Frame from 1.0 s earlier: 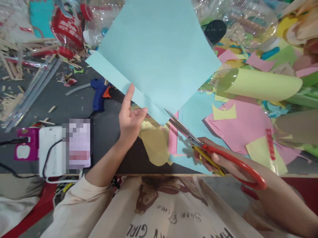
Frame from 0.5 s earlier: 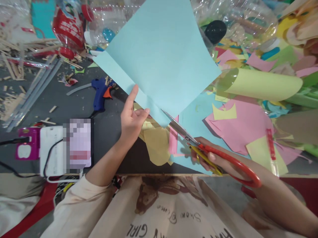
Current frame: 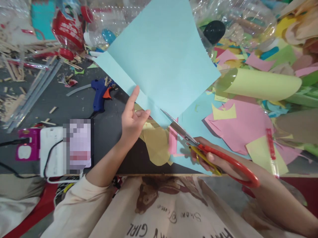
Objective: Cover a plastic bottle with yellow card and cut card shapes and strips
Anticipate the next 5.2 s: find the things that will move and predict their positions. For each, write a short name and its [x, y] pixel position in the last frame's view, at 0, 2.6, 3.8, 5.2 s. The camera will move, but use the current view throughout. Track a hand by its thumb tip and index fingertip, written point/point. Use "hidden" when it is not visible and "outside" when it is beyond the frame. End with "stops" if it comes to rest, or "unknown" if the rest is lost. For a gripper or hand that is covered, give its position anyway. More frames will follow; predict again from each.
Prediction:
red and yellow handled scissors: [199, 146] [189, 148] [189, 148] [185, 146]
light blue card sheet: [160, 59] [172, 76] [183, 87] [180, 89]
left hand: [150, 110]/[138, 87] [156, 119]/[143, 87] [157, 115]/[153, 95] [160, 122]/[148, 91]
right hand: [204, 155]/[202, 165] [201, 154]/[178, 155] [190, 157]/[176, 148] [190, 157]/[173, 151]

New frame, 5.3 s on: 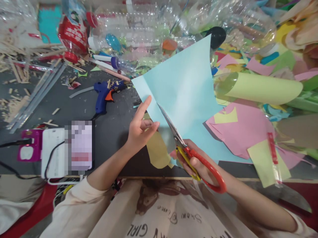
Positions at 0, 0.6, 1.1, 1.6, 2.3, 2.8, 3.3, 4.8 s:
red and yellow handled scissors: [186, 149] [185, 146] [183, 143] [183, 143] [181, 147] [181, 145] [178, 141] [176, 142]
light blue card sheet: [182, 93] [184, 93] [188, 93] [188, 93] [186, 97] [188, 96] [190, 100] [189, 103]
left hand: [162, 124]/[150, 94] [165, 128]/[149, 94] [165, 129]/[153, 96] [166, 130]/[152, 95] [159, 124]/[145, 95] [160, 126]/[147, 97] [163, 125]/[151, 99] [159, 120]/[148, 100]

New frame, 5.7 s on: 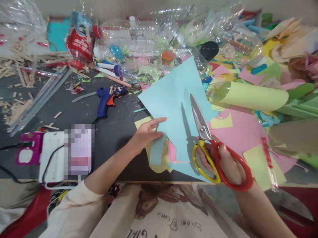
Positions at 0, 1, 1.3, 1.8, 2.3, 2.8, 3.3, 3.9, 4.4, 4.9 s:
red and yellow handled scissors: [210, 139] [226, 148] [224, 145] [223, 131] [226, 128] stops
light blue card strip: [158, 144] [163, 174] [164, 138] [152, 128] [165, 123] [183, 109] [183, 110] [184, 120] [183, 122] [173, 131]
left hand: [165, 133]/[167, 119] [181, 157]/[188, 146] [169, 131]/[171, 121] [154, 119]/[154, 104] [171, 120]/[161, 92] [158, 110]/[154, 107] [154, 109]/[152, 107] [162, 120]/[158, 108] [146, 117]/[164, 120] [171, 131]/[171, 122]
right hand: [220, 141]/[203, 156] [217, 154]/[216, 148] [220, 151]/[219, 150] [219, 135]/[221, 127] [168, 136]/[176, 141] [177, 114]/[177, 117] [180, 113]/[176, 121] [182, 117]/[180, 127] [171, 117]/[177, 130] [167, 122]/[172, 131]

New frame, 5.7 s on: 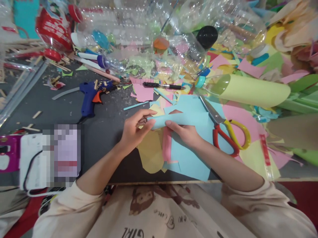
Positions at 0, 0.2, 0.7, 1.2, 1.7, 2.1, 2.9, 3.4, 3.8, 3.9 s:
left hand: [156, 120]/[157, 116] [157, 120]/[155, 115] [154, 116]/[152, 114] [155, 117]/[154, 116] [154, 118]/[154, 116] [151, 115]/[151, 113] [148, 113]/[148, 108] [148, 114]/[148, 119] stops
right hand: [164, 119]/[169, 124] [162, 117]/[170, 124] [169, 110]/[170, 123] [167, 111]/[170, 123] [164, 115]/[169, 122] [165, 114]/[170, 121] [167, 112]/[170, 120] stops

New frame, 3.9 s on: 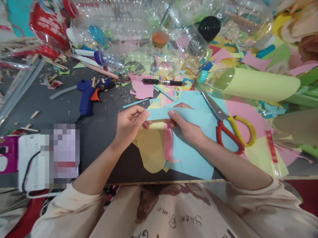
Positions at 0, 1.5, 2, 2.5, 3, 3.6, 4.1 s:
light blue card strip: [172, 114] [170, 118] [163, 117] [162, 118] [158, 120] [156, 116] [156, 115]
left hand: [150, 113]/[148, 118] [155, 113]/[151, 118] [156, 114]/[153, 118] [162, 116]/[155, 121] [159, 114]/[159, 118] [156, 116]/[154, 110] [154, 113]/[153, 110]
right hand: [168, 109]/[172, 119] [172, 115]/[165, 116] [167, 119]/[163, 117] [167, 116]/[166, 118] [168, 113]/[169, 118] [169, 112]/[169, 114] [168, 112]/[169, 114]

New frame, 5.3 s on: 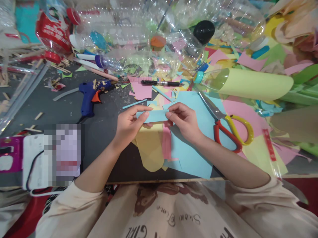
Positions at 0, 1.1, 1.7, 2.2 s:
left hand: [151, 112]/[151, 111] [149, 111]/[149, 109] [148, 114]/[149, 113] [156, 127]/[156, 126]
right hand: [164, 113]/[169, 115] [165, 113]/[168, 119] [166, 117]/[171, 122] [157, 124]/[159, 117]

